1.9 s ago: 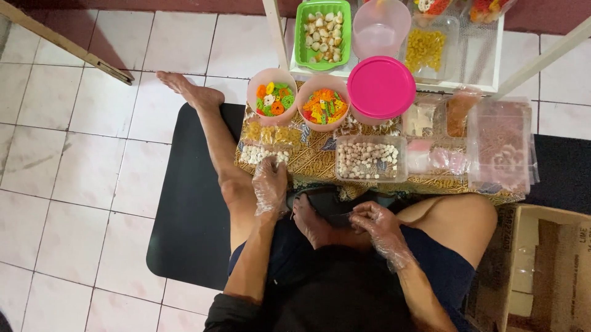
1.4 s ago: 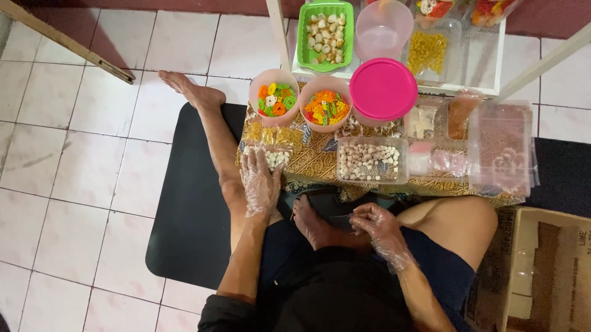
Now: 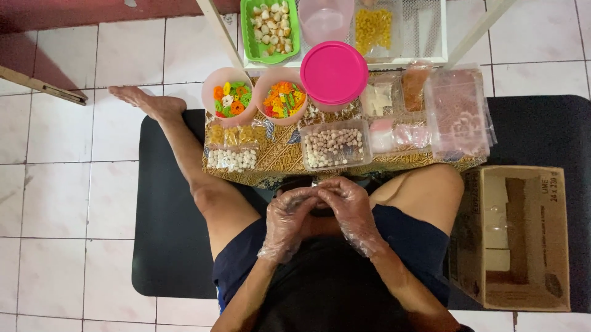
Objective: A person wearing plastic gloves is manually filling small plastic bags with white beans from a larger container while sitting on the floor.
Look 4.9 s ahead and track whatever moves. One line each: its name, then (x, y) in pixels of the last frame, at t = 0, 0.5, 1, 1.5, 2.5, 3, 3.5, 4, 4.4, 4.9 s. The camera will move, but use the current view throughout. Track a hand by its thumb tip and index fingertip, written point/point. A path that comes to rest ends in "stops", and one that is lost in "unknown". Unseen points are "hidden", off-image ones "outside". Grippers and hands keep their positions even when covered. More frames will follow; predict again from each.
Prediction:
small clear plastic bag: (315, 188) (317, 188) (316, 189) (316, 191) (316, 196) (315, 197) (315, 198) stops
left hand: (323, 198)/(318, 190) (329, 205)/(318, 191) (324, 196)/(321, 190) (314, 198)/(316, 194) (313, 198)/(314, 198) (307, 196)/(306, 198) (311, 199)/(309, 193) (306, 202)/(304, 198) (306, 205)/(308, 203) (314, 212)/(301, 188)
right hand: (320, 192)/(319, 184) (320, 190)/(323, 181) (317, 192)/(320, 184) (318, 192)/(319, 183) (314, 198)/(318, 189) (312, 203)/(309, 197) (311, 211)/(310, 206) (315, 211)/(323, 210) (322, 199)/(320, 203) (317, 199)/(318, 200)

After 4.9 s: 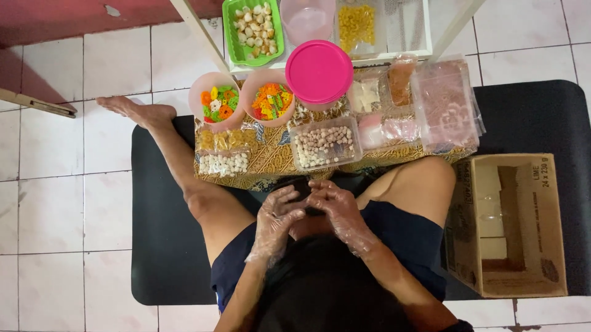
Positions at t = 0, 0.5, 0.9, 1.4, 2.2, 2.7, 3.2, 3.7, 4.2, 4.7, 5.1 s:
small clear plastic bag: (301, 200) (298, 195) (283, 187) (281, 187) (283, 183) (285, 181) (284, 177) (275, 170) (281, 163) (295, 152) (294, 148)
small metal spoon: (341, 149) (341, 149) hidden hidden (321, 155) (330, 153) (316, 156) (316, 153) (316, 148) (304, 141) (295, 141)
left hand: (305, 213)/(291, 189) (295, 202)/(290, 193) (280, 196)/(278, 188) (277, 194)/(276, 193) (279, 187)/(276, 190) (288, 181)/(284, 184) (289, 179)/(283, 181) (278, 163)/(271, 165) (288, 158)/(281, 159) (298, 152)/(287, 152) (308, 157)/(291, 139)
right hand: (307, 199)/(309, 200) (300, 187)/(299, 187) (338, 149)/(340, 153) (336, 140)/(332, 142) (322, 144)/(331, 156) (339, 133)/(334, 134) (321, 156)/(314, 162) (314, 150)/(304, 156) (324, 140)/(316, 146) (311, 135)/(312, 135) (291, 134)/(297, 134)

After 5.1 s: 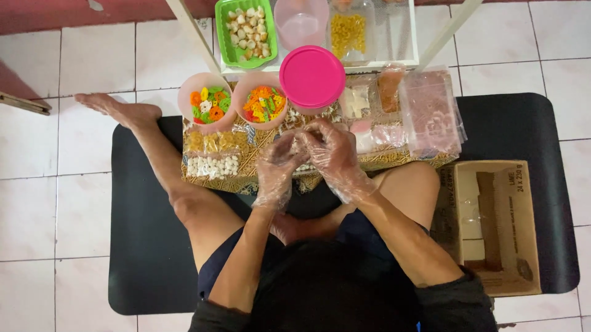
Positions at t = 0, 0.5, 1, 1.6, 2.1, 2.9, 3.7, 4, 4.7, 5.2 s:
small clear plastic bag: (295, 146) (289, 151) (275, 154) (272, 155) (283, 150) (300, 148) (280, 152) (281, 150) (282, 150) (301, 147)
small metal spoon: (305, 136) (312, 130) (313, 147) (315, 152) (329, 124) (310, 135) (317, 149) (315, 143) (328, 129) (318, 128)
left hand: (310, 154)/(292, 137) (305, 154)/(289, 142) (298, 152)/(280, 141) (298, 153)/(280, 141) (306, 150)/(287, 138) (319, 143)/(306, 134) (299, 148)/(283, 137) (298, 149)/(281, 139) (302, 146)/(285, 135) (322, 145)/(308, 134)
right hand: (297, 131)/(303, 131) (312, 116)/(316, 119) (319, 136)/(315, 136) (313, 138)/(316, 136) (329, 116)/(333, 113) (313, 131)/(313, 133) (326, 127)/(323, 126) (310, 136)/(306, 136) (330, 120)/(333, 116) (322, 121)/(323, 119)

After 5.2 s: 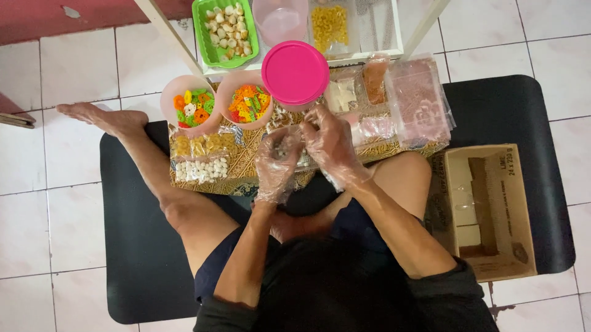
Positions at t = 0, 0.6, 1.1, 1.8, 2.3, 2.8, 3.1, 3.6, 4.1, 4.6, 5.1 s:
small clear plastic bag: (285, 147) (295, 139) (294, 141) (260, 151) (259, 153) (261, 152) (274, 150) (279, 147) (274, 151) (281, 155) (295, 165)
small metal spoon: (302, 126) (313, 127) (310, 131) (311, 144) (297, 150) (308, 134) (301, 128) (306, 128) (314, 135) (312, 150) hidden
left hand: (307, 143)/(292, 133) (290, 144)/(282, 127) (285, 145)/(281, 135) (271, 155)/(257, 138) (276, 158)/(259, 140) (276, 154)/(261, 139) (288, 154)/(274, 138) (292, 154)/(278, 138) (287, 156)/(274, 141) (273, 153)/(272, 140) (293, 157)/(291, 146)
right hand: (305, 119)/(306, 117) (313, 121)/(315, 123) (311, 125)/(312, 123) (314, 124)/(312, 122) (295, 137)/(294, 134) (312, 126)/(313, 122) (306, 117)/(308, 113) (311, 117)/(313, 115) (315, 128)/(316, 122) (315, 153)/(317, 150) (298, 163)/(300, 152)

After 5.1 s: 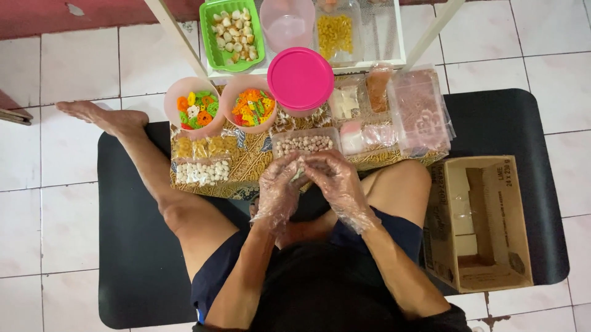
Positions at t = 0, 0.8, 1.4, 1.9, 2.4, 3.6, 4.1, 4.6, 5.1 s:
small clear plastic bag: (298, 172) (302, 176) (303, 180) (303, 189) (303, 191) (310, 195) (313, 201) stops
left hand: (296, 164)/(294, 153) (303, 168)/(301, 155) (304, 173)/(297, 163) (303, 182)/(301, 175) (302, 183)/(299, 178) (308, 189)/(299, 178) (311, 197)/(304, 177) stops
right hand: (301, 171)/(304, 160) (311, 169)/(310, 163) (310, 175)/(310, 173) (311, 186)/(312, 186) (311, 185)/(308, 183) (315, 184)/(319, 175) (315, 186)/(321, 181) (313, 185)/(320, 179) (311, 191)/(315, 184)

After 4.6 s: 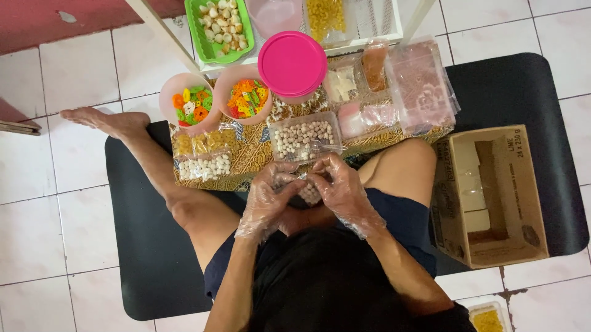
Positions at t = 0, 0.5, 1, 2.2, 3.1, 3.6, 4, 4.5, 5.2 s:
small clear plastic bag: (308, 189) (308, 192) (305, 192) (294, 199) (289, 193) (302, 200) (299, 198) (303, 202) (307, 199)
left hand: (303, 184)/(295, 167) (304, 186)/(297, 171) (296, 188)/(291, 175) (297, 190)/(286, 173) (285, 183)/(277, 176) (300, 192)/(292, 176) (302, 184)/(298, 172) (302, 186)/(291, 175) (302, 187)/(292, 179)
right hand: (308, 176)/(315, 169) (307, 182)/(310, 175) (307, 181)/(312, 172) (297, 190)/(301, 179) (300, 186)/(305, 180) (305, 184)/(308, 179) (299, 197)/(304, 184) (303, 198)/(309, 186) (311, 181)/(310, 188)

